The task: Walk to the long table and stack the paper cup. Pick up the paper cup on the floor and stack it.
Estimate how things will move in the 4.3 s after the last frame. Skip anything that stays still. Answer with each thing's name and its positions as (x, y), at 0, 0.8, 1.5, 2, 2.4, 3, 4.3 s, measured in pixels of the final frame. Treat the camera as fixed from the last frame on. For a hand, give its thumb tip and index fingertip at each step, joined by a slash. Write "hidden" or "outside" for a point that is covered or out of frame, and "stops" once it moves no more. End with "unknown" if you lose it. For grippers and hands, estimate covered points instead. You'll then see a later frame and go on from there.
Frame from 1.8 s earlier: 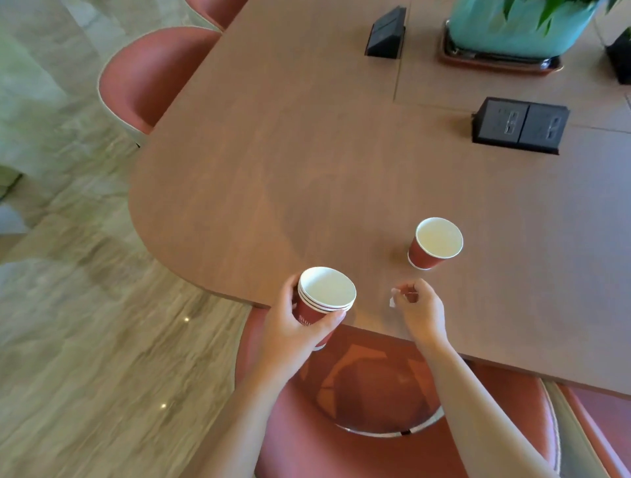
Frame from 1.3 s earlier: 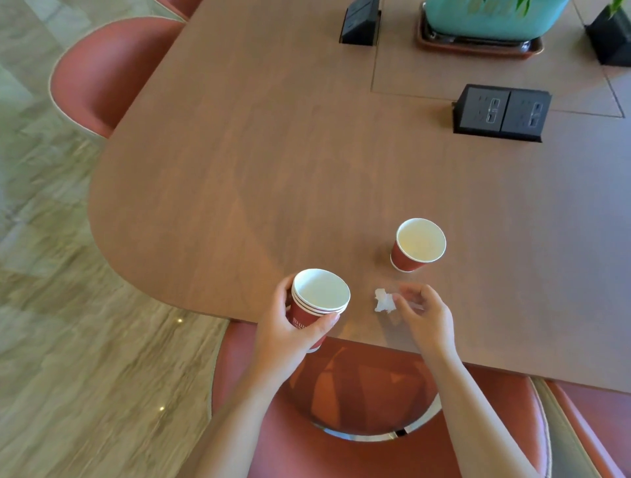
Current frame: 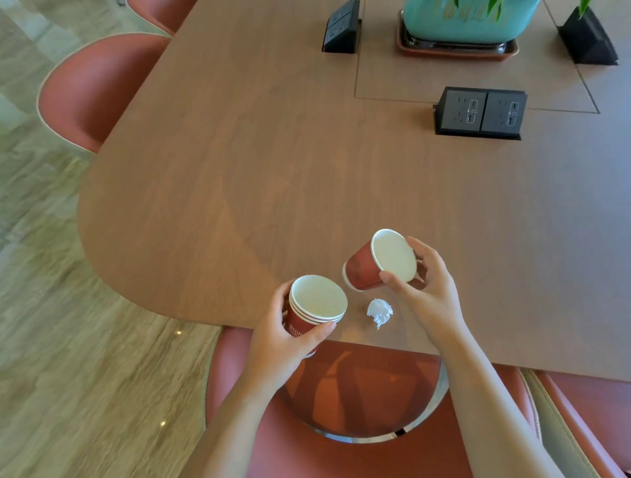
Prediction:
stack of red paper cups: (314, 311) (308, 334) (316, 338) (321, 329) (297, 341) (229, 355) outside
red paper cup: (380, 261) (354, 291) (339, 318) hidden hidden hidden hidden
crumpled white tissue: (380, 312) (380, 312) (380, 312) (380, 312) (380, 312) (350, 333) outside
left hand: (335, 328)/(309, 281) (337, 359)/(316, 294) (350, 366)/(330, 292) (341, 360)/(316, 290) (318, 359)/(288, 304) (243, 375)/(223, 319) outside
right hand: (378, 273)/(403, 238) (366, 323)/(370, 253) (347, 358)/(338, 286) (360, 331)/(360, 286) (373, 322)/(379, 300) (357, 333)/(349, 336) outside

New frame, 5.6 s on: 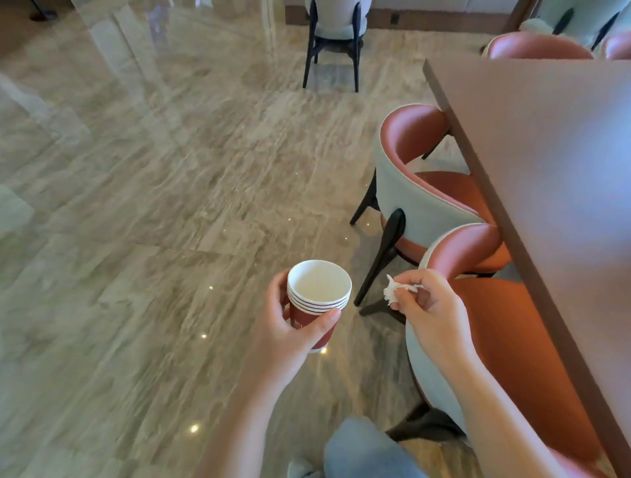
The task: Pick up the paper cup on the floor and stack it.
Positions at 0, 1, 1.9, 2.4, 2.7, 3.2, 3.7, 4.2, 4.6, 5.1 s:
stack of red paper cups: (317, 302) (387, 58) (362, 15) outside outside outside outside outside outside outside
crumpled white tissue: (394, 290) (435, 80) (391, 20) (424, 1) outside outside outside outside outside outside
left hand: (339, 319)/(305, 271) (395, 64)/(390, 48) (366, 12)/(367, 13) outside outside outside outside outside outside outside
right hand: (396, 289)/(392, 283) (437, 84)/(437, 66) (394, 24)/(392, 11) (426, 6)/outside outside outside outside outside outside outside

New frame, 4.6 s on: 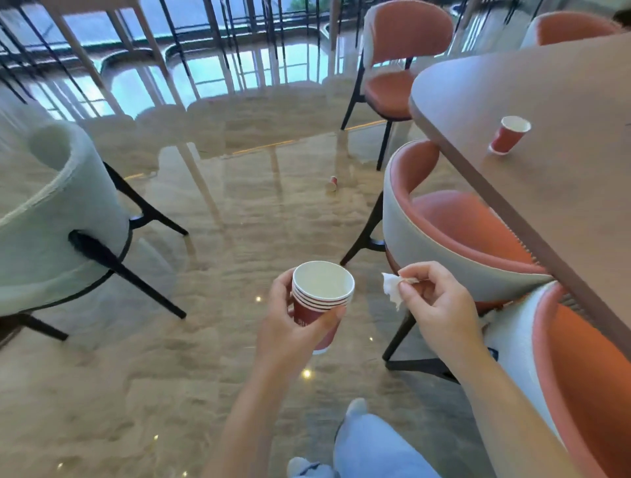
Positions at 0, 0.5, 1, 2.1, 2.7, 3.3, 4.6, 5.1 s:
stack of red paper cups: (320, 303) (374, 149) (385, 101) (453, 91) (467, 106) (470, 101) (451, 85) (425, 83)
crumpled white tissue: (393, 288) (438, 150) (441, 112) (495, 135) (504, 153) (496, 152) stops
red paper cup: (509, 135) (509, 135) (509, 135) (509, 135) (509, 135) (512, 134) (489, 83) (446, 77)
left hand: (345, 317)/(311, 272) (390, 158)/(372, 130) (398, 107)/(386, 91) (458, 96)/(459, 85) (472, 113)/(474, 99) (476, 105)/(475, 96) (452, 95)/(458, 78) (428, 99)/(436, 70)
right hand: (398, 281)/(397, 278) (440, 153)/(446, 146) (447, 117)/(449, 112) (497, 146)/(498, 140) (505, 162)/(507, 160) (504, 124)/(537, 127) (482, 72)/(509, 68) (443, 66)/(463, 59)

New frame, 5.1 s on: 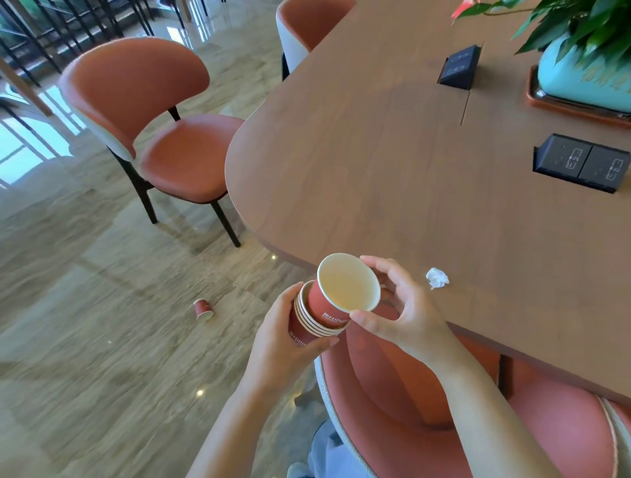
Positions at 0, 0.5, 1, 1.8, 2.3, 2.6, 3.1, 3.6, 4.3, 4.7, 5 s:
stack of red paper cups: (314, 317) (277, 363) (217, 428) outside outside (34, 311) (106, 314) (130, 315) (133, 314) stops
red paper cup: (342, 290) (300, 336) (240, 397) hidden hidden hidden hidden hidden hidden hidden hidden
red paper cup: (203, 309) (203, 309) (203, 309) (203, 309) (203, 309) (203, 309) (203, 309) (203, 309) (200, 316) (195, 319) (194, 318)
left hand: (341, 341)/(315, 284) (316, 390)/(278, 325) (262, 462)/(210, 392) outside (22, 314)/outside (60, 313)/(21, 307) (117, 315)/(99, 312) (137, 317)/(123, 312) (146, 317)/(127, 309) stops
right hand: (349, 315)/(356, 259) (303, 370)/(303, 309) (233, 453)/(235, 366) (53, 446)/(49, 415) (82, 283)/(78, 275) (124, 284)/(121, 278) (181, 298)/(179, 295) (200, 304)/(195, 301) (201, 318)/(193, 309) (194, 323)/(190, 312) (194, 323)/(192, 312)

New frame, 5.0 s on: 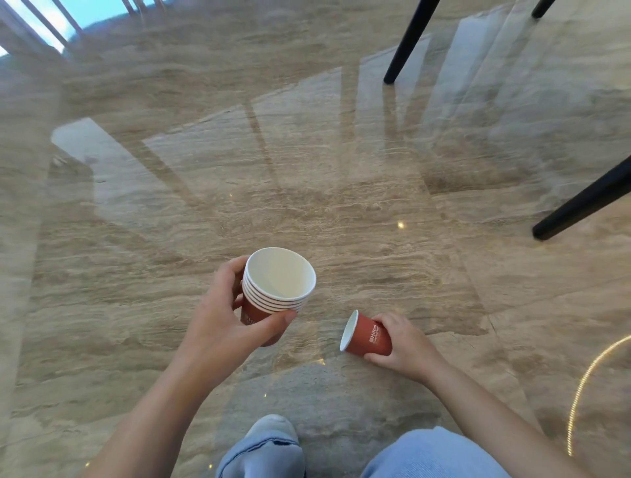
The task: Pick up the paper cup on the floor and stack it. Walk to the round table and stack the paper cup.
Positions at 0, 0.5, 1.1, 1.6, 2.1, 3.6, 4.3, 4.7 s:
stack of red paper cups: (275, 291) (284, 294) (293, 299) (289, 301) (294, 294) hidden hidden hidden
red paper cup: (366, 335) (374, 262) (356, 225) (319, 250) (310, 268) hidden hidden hidden
left hand: (295, 324)/(267, 260) (304, 324)/(281, 260) (314, 334)/(290, 264) (324, 332)/(303, 256) (324, 324)/(301, 252) unknown
right hand: (362, 353)/(368, 316) (362, 276)/(389, 220) (355, 243)/(394, 161) (319, 280)/(349, 210) (321, 293)/(330, 224) unknown

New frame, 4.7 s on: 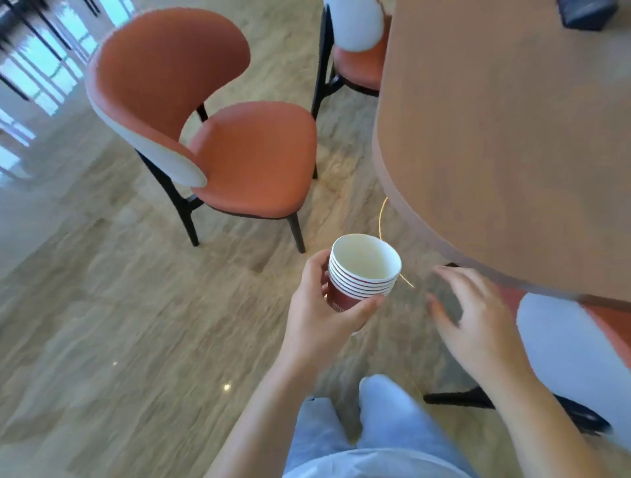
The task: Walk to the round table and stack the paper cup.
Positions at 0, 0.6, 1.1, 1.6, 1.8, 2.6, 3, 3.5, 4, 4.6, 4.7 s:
stack of red paper cups: (360, 274) (561, 245) outside outside outside outside outside outside outside hidden hidden
left hand: (383, 304)/(348, 252) (588, 278)/(543, 217) outside outside outside outside outside outside outside unknown
right hand: (427, 294)/(431, 272) (604, 301)/(620, 278) outside outside outside outside outside outside outside unknown

